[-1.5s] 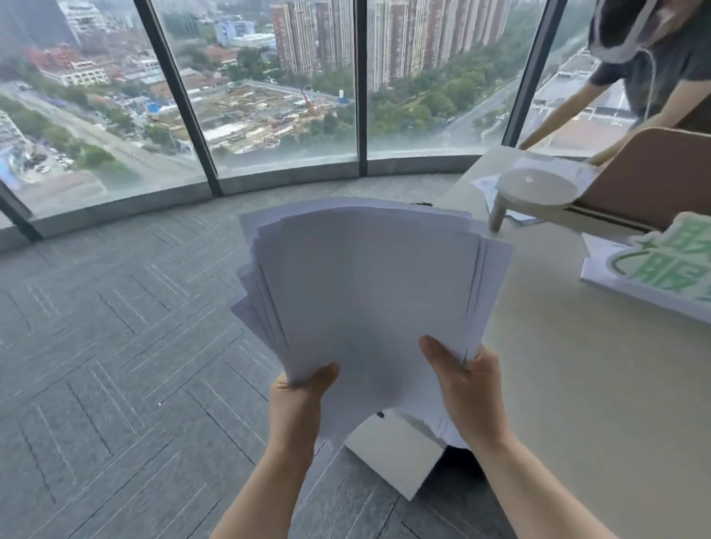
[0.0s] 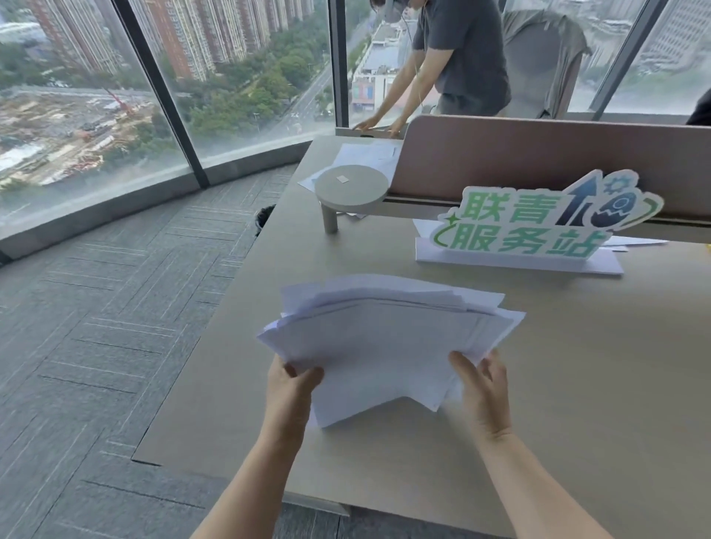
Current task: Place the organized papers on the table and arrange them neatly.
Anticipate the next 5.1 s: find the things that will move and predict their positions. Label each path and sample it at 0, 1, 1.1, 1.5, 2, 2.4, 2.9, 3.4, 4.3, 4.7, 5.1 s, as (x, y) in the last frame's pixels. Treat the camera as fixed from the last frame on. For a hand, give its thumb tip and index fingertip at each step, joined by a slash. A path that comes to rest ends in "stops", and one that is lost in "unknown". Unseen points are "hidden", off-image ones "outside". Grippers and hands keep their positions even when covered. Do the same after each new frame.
stack of white papers: (387, 347) (390, 343) (395, 339) (402, 341) (382, 304) (397, 344) (411, 367) (420, 369) (433, 371) stops
left hand: (321, 376)/(321, 347) (338, 380)/(338, 353) (341, 373)/(339, 356) (349, 361)/(347, 358) (340, 302)/(336, 309) (374, 327)/(380, 328) (391, 348)/(395, 342) (337, 355)/(323, 311) (336, 318)/(330, 336) (347, 318)/(339, 333) (369, 352)/(338, 304)
right hand: (451, 352)/(450, 330) (441, 376)/(436, 357) (446, 373)/(439, 363) (444, 380)/(450, 347) (485, 327)/(517, 283) (482, 357)/(486, 328) (488, 383)/(489, 391) (502, 385)/(500, 373) (537, 331)/(523, 342) (530, 334)/(517, 341) (541, 341)/(523, 344)

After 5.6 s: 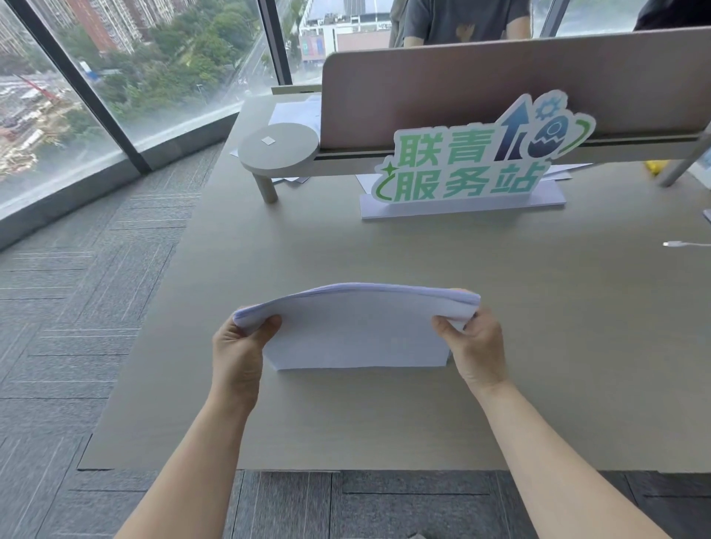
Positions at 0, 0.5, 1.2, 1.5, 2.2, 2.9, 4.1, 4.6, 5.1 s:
stack of white papers: (357, 327) (360, 326) (358, 321) (357, 319) (361, 323) (359, 317) (350, 298) (377, 287) (340, 323)
left hand: (279, 320)/(274, 311) (266, 310)/(267, 297) (257, 290)/(256, 289) (259, 290)/(259, 287) (291, 333)/(274, 297) (288, 351)/(288, 337) (316, 358)/(302, 342) (311, 336)/(297, 325) (278, 337)/(288, 330)
right hand: (433, 317)/(440, 296) (447, 309)/(440, 299) (467, 279)/(443, 291) (464, 281)/(447, 283) (429, 325)/(428, 318) (428, 345)/(427, 347) (402, 306)/(402, 294) (418, 296)/(408, 284) (378, 311)/(364, 303)

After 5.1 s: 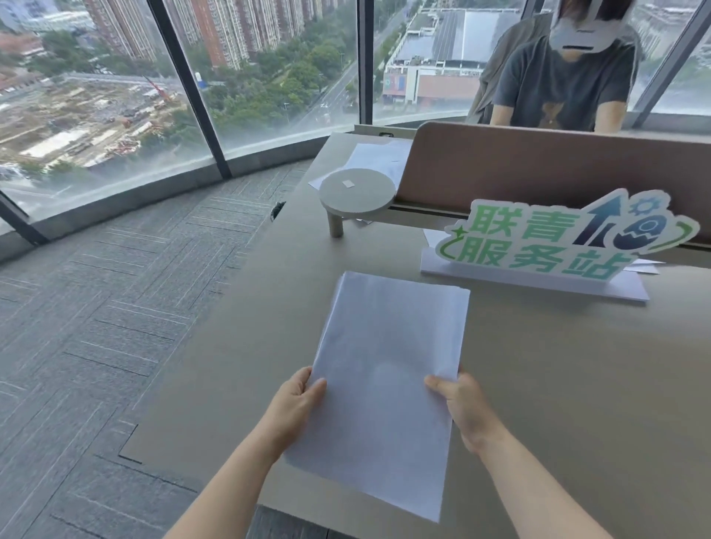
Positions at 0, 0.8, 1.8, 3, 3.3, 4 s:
stack of white papers: (386, 383) (323, 341) (297, 335) (281, 311) stops
left hand: (323, 382)/(334, 377) (282, 327)/(292, 308) (264, 323)/(269, 319) (240, 306)/(245, 292) (241, 305)/(248, 292) (241, 305)/(231, 291)
right hand: (426, 381)/(413, 368) (354, 339)/(351, 334) (337, 337)/(335, 331) (326, 314)/(325, 314) (329, 317)/(325, 320) (328, 318)/(329, 320)

